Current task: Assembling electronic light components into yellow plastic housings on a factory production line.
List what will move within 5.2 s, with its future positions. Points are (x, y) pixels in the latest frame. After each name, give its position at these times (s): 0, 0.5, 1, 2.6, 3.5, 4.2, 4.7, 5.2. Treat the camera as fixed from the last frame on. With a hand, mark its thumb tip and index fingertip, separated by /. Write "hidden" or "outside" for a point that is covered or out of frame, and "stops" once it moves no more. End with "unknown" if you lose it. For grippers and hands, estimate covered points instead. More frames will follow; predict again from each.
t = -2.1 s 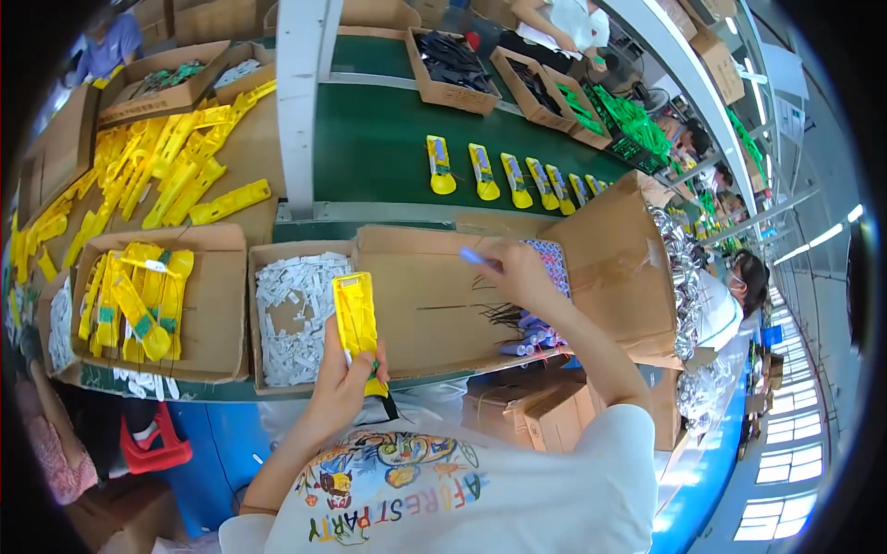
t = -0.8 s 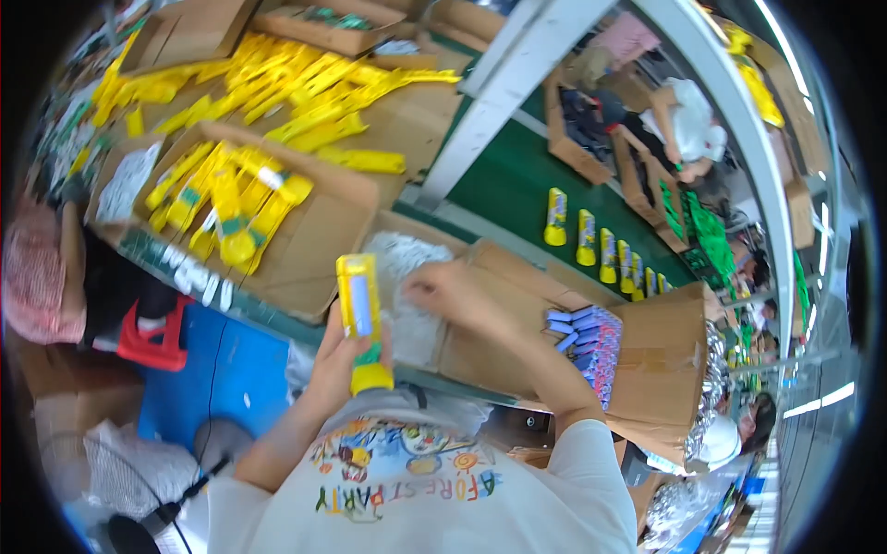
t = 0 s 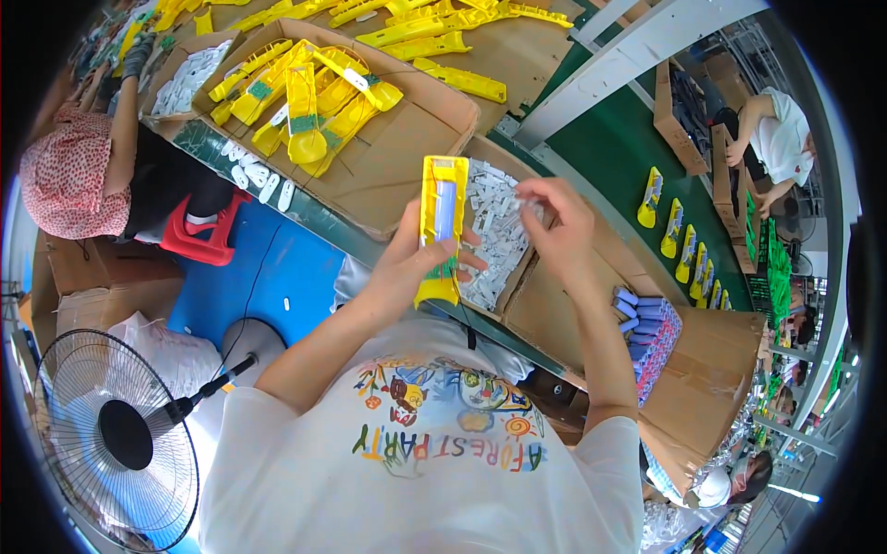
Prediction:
yellow plastic housing: (441, 230) (426, 223) (439, 230) (665, 214) stops
purple battery with wires: (445, 211) (428, 200) (440, 210) (685, 212) stops
left hand: (451, 239)/(454, 202) (435, 228)/(438, 197) (447, 240)/(446, 207) (506, 396)/(511, 395) (472, 356)/(473, 348) (500, 385)/(499, 382) (501, 366)/(508, 364) (487, 373)/(496, 372)
right hand: (517, 218)/(519, 192) (489, 228)/(501, 224) (492, 210)/(487, 203) (610, 264)/(609, 249) (481, 409)/(480, 405) (492, 393)/(493, 390) (495, 392)/(497, 389) (486, 416)/(489, 410)

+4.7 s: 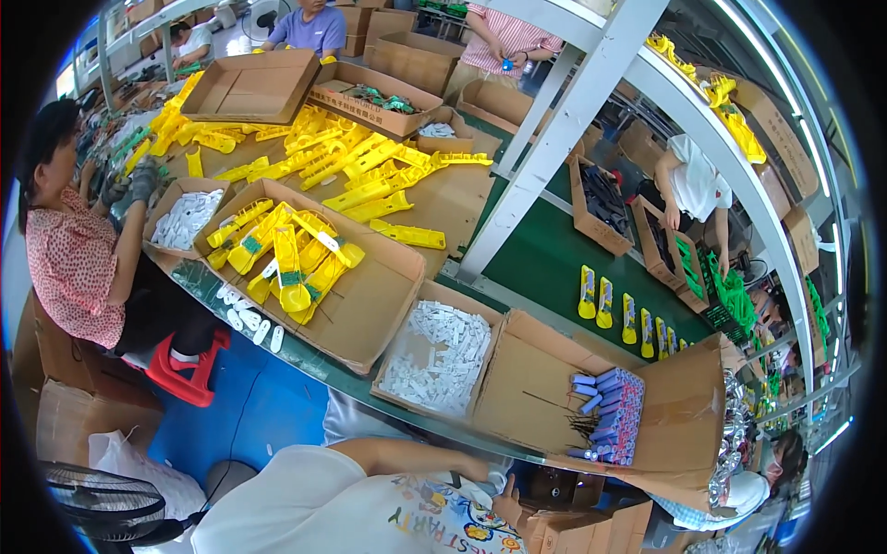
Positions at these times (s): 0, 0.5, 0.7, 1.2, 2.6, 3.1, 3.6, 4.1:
yellow plastic housing: hidden hidden hidden hidden (334, 274) (326, 248) (449, 343) (487, 368)
left hand: (489, 480)/(496, 477) (478, 489)/(486, 486) (465, 470)/(475, 470) (474, 513)/(479, 519) (316, 257)/(319, 251) (343, 283)/(321, 263) (464, 372)/(461, 331) (487, 368)/(497, 359)
right hand: (490, 504)/(491, 502) (488, 531)/(490, 524) (486, 534)/(490, 526) (552, 517)/(547, 513) (519, 438)/(508, 433) (498, 431)/(489, 425) (485, 360)/(482, 352) (493, 378)/(502, 373)

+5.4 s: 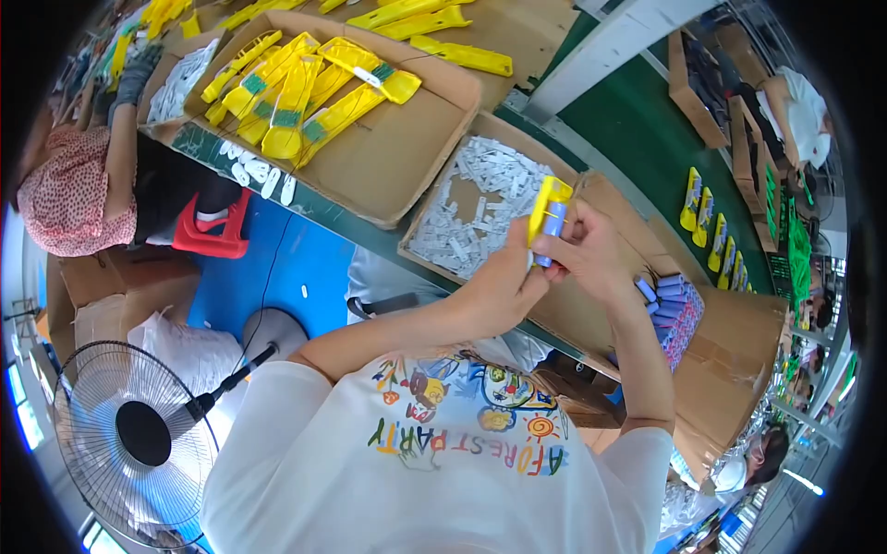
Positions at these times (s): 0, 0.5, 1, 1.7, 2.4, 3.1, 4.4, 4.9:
yellow plastic housing: (546, 226) (394, 215) (450, 231) (484, 232) (605, 214) (696, 204) stops
yellow plastic housing: (288, 108) (288, 108) (288, 108) (288, 108) (415, 130) (543, 236) (440, 204) (419, 216)
purple battery with wires: (550, 233) (389, 187) (452, 208) (492, 218) (603, 204) (700, 198) stops
purple battery with wires: hidden hidden hidden hidden hidden hidden (440, 180) (416, 191)
small white plastic piece: hidden hidden (514, 194) (511, 175) hidden hidden hidden hidden
left hand: (539, 272)/(538, 225) (385, 211)/(400, 194) (453, 226)/(460, 204) (506, 242)/(508, 211) (429, 130)/(418, 101) (542, 245)/(552, 224) (467, 230)/(460, 192) (432, 231)/(429, 192)
right hand: (527, 236)/(558, 235) (465, 207)/(465, 195) (521, 197)/(516, 191) (530, 173)/(535, 158) (640, 146)/(644, 122) (560, 261)/(567, 256) (484, 211)/(493, 209) (494, 194)/(498, 186)

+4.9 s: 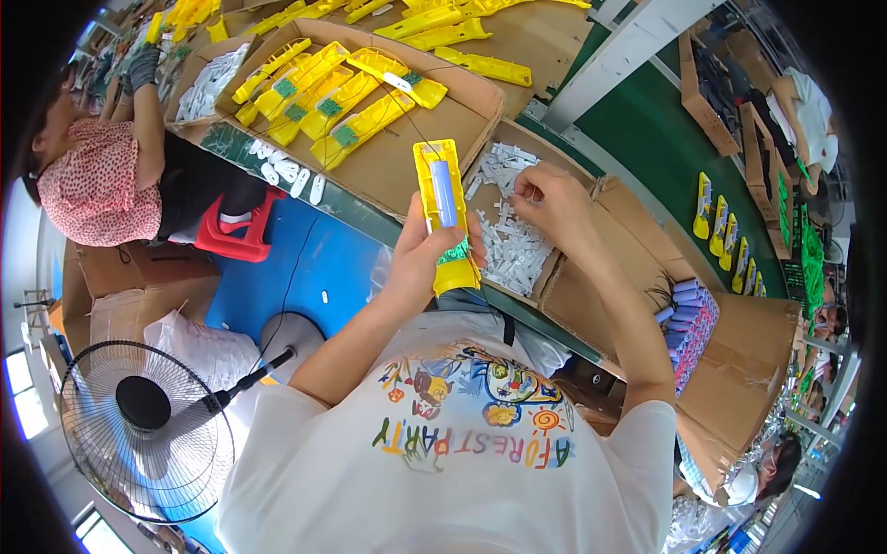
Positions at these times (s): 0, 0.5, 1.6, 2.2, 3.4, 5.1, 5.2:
yellow plastic housing: (446, 217) (459, 220) (685, 176) (712, 209) stops
yellow plastic housing: (360, 129) (360, 129) (360, 129) (504, 181) (578, 279) (463, 221) (471, 222)
purple battery with wires: (443, 194) (460, 196) (695, 166) (714, 203) stops
purple battery with wires: hidden hidden hidden hidden (671, 228) (467, 196) (474, 199)
left hand: (459, 231)/(456, 195) (459, 222)/(470, 194) (413, 138)/(417, 122) (538, 195)/(528, 160) (576, 301)/(590, 270) (461, 216)/(473, 203) (479, 223)/(480, 201)
right hand: (517, 201)/(520, 193) (521, 180)/(515, 172) (710, 153)/(705, 143) (566, 249)/(560, 213) (659, 264)/(660, 263) (520, 171)/(514, 160) (524, 177)/(518, 167)

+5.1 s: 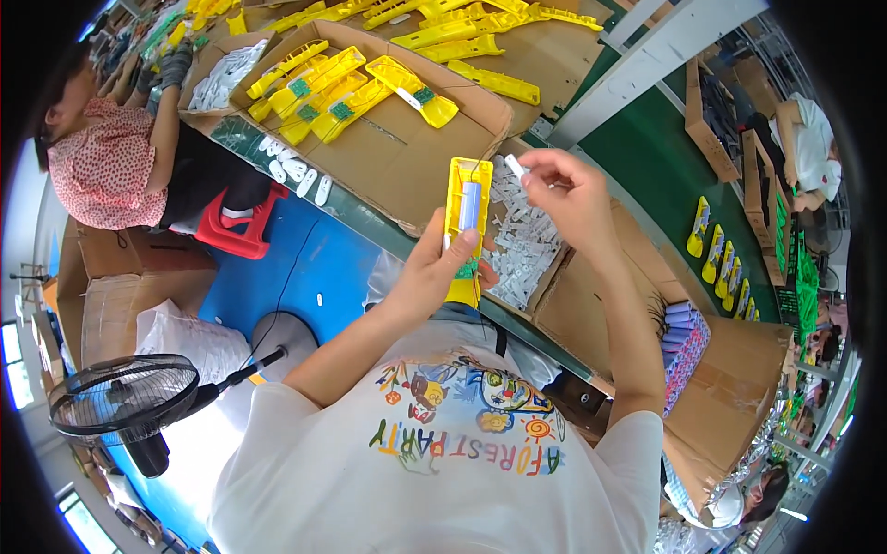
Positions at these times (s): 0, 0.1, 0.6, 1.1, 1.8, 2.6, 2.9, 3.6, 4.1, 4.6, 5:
yellow plastic housing: (466, 230) (474, 232) (520, 245) (699, 220) stops
yellow plastic housing: (412, 90) (412, 90) (412, 90) (421, 97) (554, 236) (552, 278) (554, 285) (554, 265) (423, 216) (479, 247) (491, 241)
purple battery with wires: (470, 208) (477, 211) (520, 235) (703, 214) stops
purple battery with wires: hidden hidden hidden hidden hidden hidden hidden (551, 260) (413, 185) (483, 228) (488, 217)
small white plastic piece: (516, 166) (509, 182) (532, 185) hidden hidden hidden hidden hidden hidden hidden hidden
left hand: (464, 225)/(476, 214) (481, 233)/(483, 212) (521, 246)/(524, 217) (430, 83)/(422, 89) (558, 260)/(558, 208) (547, 303)/(564, 274) (550, 307)/(572, 271) (549, 300)/(562, 239) (420, 224)/(432, 185) (483, 259)/(495, 222) (496, 232)/(494, 204)
right hand: (524, 186)/(519, 174) (527, 191)/(522, 181) (547, 195)/(544, 175) (696, 180)/(696, 176) (556, 263)/(561, 261) (662, 348)/(661, 350) (674, 365)/(675, 359) (567, 252)/(576, 242) (494, 244)/(489, 232) (541, 226)/(542, 198) (528, 226)/(529, 219)

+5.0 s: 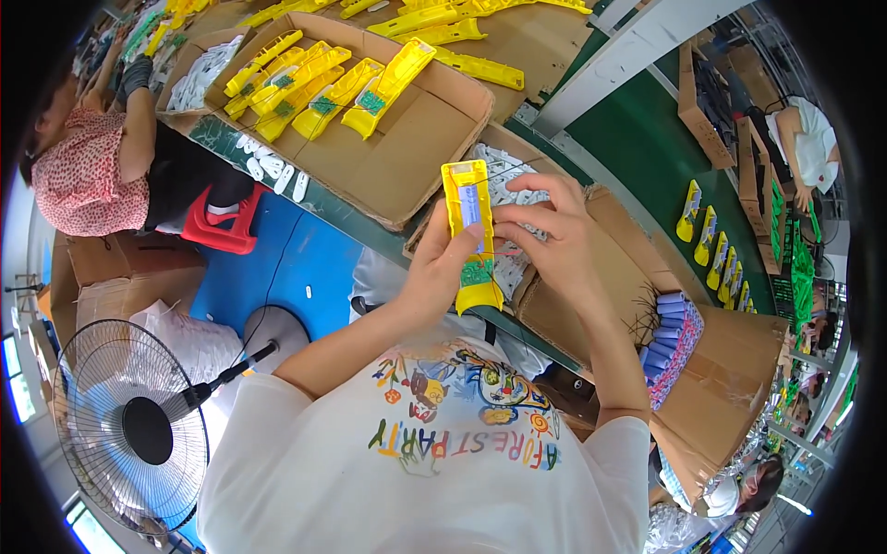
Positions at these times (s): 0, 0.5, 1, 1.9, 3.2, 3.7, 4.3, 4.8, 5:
yellow plastic housing: (471, 235) (475, 240) (513, 250) (689, 217) stops
yellow plastic housing: (388, 87) (388, 87) (388, 87) (511, 213) (544, 252) (565, 296) (560, 259) (412, 213) (434, 225)
purple battery with wires: (470, 208) (477, 214) (520, 234) (692, 209) stops
purple battery with wires: hidden hidden hidden hidden hidden (648, 283) (560, 270) (403, 183) (430, 195)
small white plastic piece: (532, 197) (540, 177) (531, 190) hidden hidden hidden hidden hidden hidden
small white plastic piece: hidden hidden hidden hidden hidden hidden hidden (489, 181) (505, 194)
left hand: (476, 226)/(474, 196) (478, 226)/(483, 197) (524, 246)/(532, 208) (522, 226)/(525, 186) (546, 286)/(562, 253) (561, 326)/(577, 279) (550, 308)/(560, 233) (412, 193)/(419, 192) (437, 205)/(445, 203)
right hand: (510, 219)/(511, 211) (542, 194)/(542, 201) (543, 199)/(536, 189) (561, 270)/(555, 247) (615, 335)/(615, 317) (646, 286)/(647, 270) (546, 281)/(562, 290) (501, 187)/(499, 178) (517, 196)/(514, 187)

